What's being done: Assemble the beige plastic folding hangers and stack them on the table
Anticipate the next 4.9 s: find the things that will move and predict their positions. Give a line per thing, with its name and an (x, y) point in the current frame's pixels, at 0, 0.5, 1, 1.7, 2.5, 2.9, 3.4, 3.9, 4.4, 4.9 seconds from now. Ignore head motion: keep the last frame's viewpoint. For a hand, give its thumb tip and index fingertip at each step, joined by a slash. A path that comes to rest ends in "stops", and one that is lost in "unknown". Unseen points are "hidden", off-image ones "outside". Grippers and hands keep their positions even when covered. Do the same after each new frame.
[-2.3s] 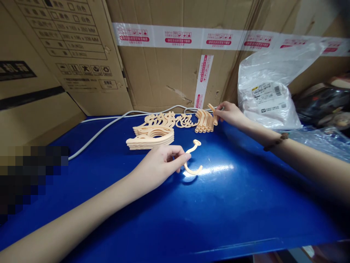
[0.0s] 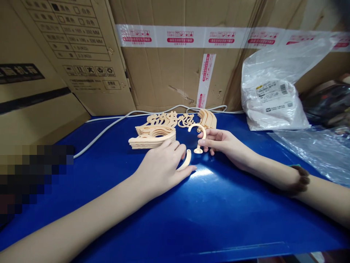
beige plastic hanger hook: (204, 131) (207, 130) (207, 131) (207, 131) (207, 133) (207, 135) (208, 135) stops
beige curved hanger arm: (182, 167) (178, 163) (173, 161) (177, 160) (176, 160) (173, 159) stops
left hand: (195, 167)/(180, 163) (185, 163)/(185, 162) (185, 161)/(184, 161) (189, 159)/(180, 168) (190, 163)/(187, 165) (190, 165)/(188, 163) (192, 166)/(187, 168) (190, 166)/(186, 167) (190, 168)/(192, 159) (189, 168)/(193, 159)
right hand: (198, 144)/(198, 139) (200, 141)/(197, 132) (200, 143)/(197, 132) (201, 143)/(202, 136) (202, 145)/(200, 137) (201, 148)/(202, 140) (200, 149)/(198, 136) (201, 149)/(191, 129) stops

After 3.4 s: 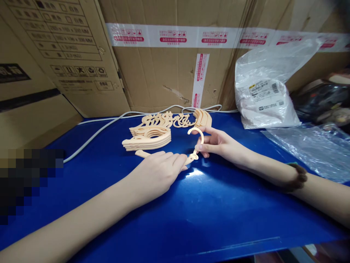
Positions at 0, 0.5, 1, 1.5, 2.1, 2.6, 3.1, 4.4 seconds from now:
beige plastic hanger hook: (202, 135) (201, 136) (202, 137) (202, 138) (202, 140) (201, 134) (192, 137) (189, 138)
beige curved hanger arm: (167, 161) (166, 162) (166, 162) (166, 163) (167, 167) (165, 170) (166, 179) (167, 179)
left hand: (186, 166)/(182, 168) (185, 166)/(182, 168) (185, 168)/(187, 159) (184, 168)/(188, 159) (186, 170)/(189, 164) (184, 165)/(190, 162) (192, 161)/(185, 164) (192, 152)/(190, 155)
right hand: (194, 149)/(192, 136) (196, 149)/(186, 129) (197, 148)/(185, 128) (197, 149)/(186, 128) (193, 150)/(185, 132) (198, 135)/(189, 128) unknown

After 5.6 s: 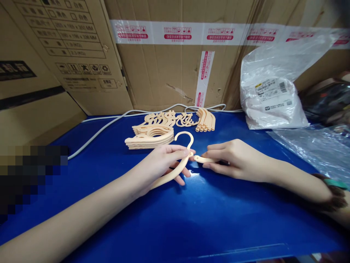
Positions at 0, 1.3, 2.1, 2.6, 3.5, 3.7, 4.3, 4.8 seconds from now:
beige plastic hanger hook: (191, 137) (194, 139) (194, 139) (194, 137) (197, 139) stops
beige curved hanger arm: (213, 161) (214, 158) (215, 160) (216, 162) (216, 163) (216, 163) (212, 149) (207, 147)
left hand: (195, 151)/(198, 158) (195, 154)/(199, 158) (195, 156)/(199, 159) (197, 156)/(200, 157) (197, 158)/(201, 161) (200, 159)/(201, 163) (198, 160)/(198, 168) (199, 162)/(198, 169)
right hand: (206, 167)/(205, 168) (204, 162)/(200, 159) (204, 165)/(201, 161) (204, 166)/(197, 163) (202, 168)/(204, 172) (202, 169)/(201, 170) (202, 164)/(204, 157) (202, 162)/(205, 151)

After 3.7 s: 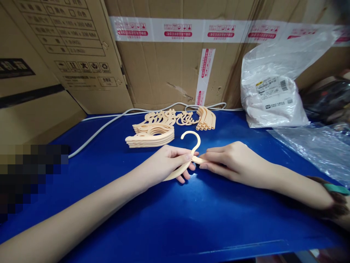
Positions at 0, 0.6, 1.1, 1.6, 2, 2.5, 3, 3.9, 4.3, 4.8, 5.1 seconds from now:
beige plastic hanger hook: (198, 137) (199, 139) (200, 138) (195, 138) (197, 140) (203, 139) (202, 143) (200, 145) (202, 140) (211, 136) (211, 136)
beige curved hanger arm: (171, 175) (171, 175) (172, 176) (175, 178) (196, 178) (199, 160) (201, 161) (201, 159) (202, 161) (204, 159) (204, 158)
beige curved hanger arm: (217, 161) (213, 147) (208, 145) (196, 136) (200, 137) (203, 135) (200, 139) (199, 141) (203, 138) (212, 133) (212, 132)
left hand: (201, 157)/(201, 161) (199, 158)/(199, 166) (200, 160)/(199, 167) (205, 164)/(199, 176) (207, 182)/(207, 175) (197, 163)/(198, 160) (193, 161)/(197, 161) (196, 161)/(196, 161) (180, 122)/(180, 125) (169, 116)/(161, 119) (167, 120)/(162, 117)
right hand: (203, 167)/(202, 168) (203, 162)/(205, 156) (203, 160)/(205, 149) (206, 162)/(197, 154) (206, 151)/(205, 153) (216, 143)/(208, 146) (214, 142)/(208, 146) (201, 163)/(199, 159) (202, 164)/(204, 166) (206, 164)/(204, 163) (207, 163)/(206, 164)

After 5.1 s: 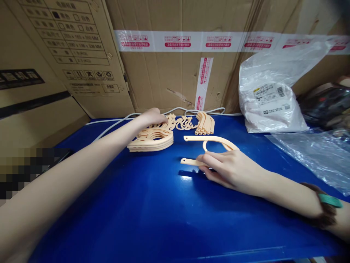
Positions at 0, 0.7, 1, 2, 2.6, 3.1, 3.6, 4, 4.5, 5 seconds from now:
beige curved hanger arm: (201, 164) (206, 158) (208, 158) (205, 163) (204, 165) (204, 165) (206, 167) (205, 166) (204, 169) (204, 170)
beige curved hanger arm: (209, 138) (213, 136) (214, 136) (210, 136) (208, 137) (206, 142) (206, 145) (206, 143) stops
small beige hanger end piece: (165, 120) (173, 126) (175, 160) (174, 160) (174, 165) (173, 167) (175, 169) (174, 168) (173, 171) (173, 172)
left hand: (167, 125)/(162, 122) (170, 142)/(177, 138) (188, 161)/(170, 167) (183, 159)/(179, 170) (185, 169)/(174, 169) (188, 169)/(173, 168) (185, 169)/(173, 171) (187, 168)/(173, 169) (184, 171)/(172, 172) (183, 171)/(171, 174)
right hand: (203, 168)/(203, 170) (205, 161)/(202, 160) (200, 164)/(198, 157) (200, 167)/(194, 161) (198, 170)/(192, 164) (198, 170)/(189, 166) (199, 171)/(190, 169) (199, 170)/(188, 164) (198, 173)/(188, 166) (199, 173)/(187, 166)

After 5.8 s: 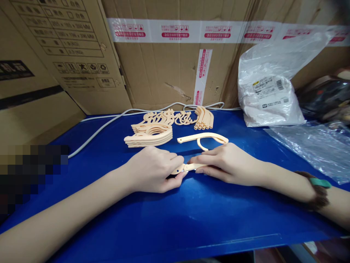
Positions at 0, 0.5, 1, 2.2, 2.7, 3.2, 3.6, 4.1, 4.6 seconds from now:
beige curved hanger arm: (203, 167) (203, 166) (201, 157) (202, 171) (202, 166) (201, 165) (200, 164) (200, 167) (199, 168)
small beige hanger end piece: (173, 171) (173, 170) (170, 162) (170, 167) (177, 152) (184, 148) (185, 147) (189, 151) (192, 154)
left hand: (182, 170)/(171, 173) (182, 170)/(171, 174) (177, 158)/(168, 165) (175, 170)/(180, 167) (175, 158)/(183, 160) (173, 155)/(185, 159) (176, 156)/(183, 159) (177, 159)/(183, 163) (186, 173)/(184, 164)
right hand: (200, 170)/(189, 167) (200, 170)/(190, 166) (202, 159)/(198, 153) (209, 143)/(201, 142) (210, 142)/(202, 141) (209, 142)/(203, 141) (208, 142)/(205, 141) stops

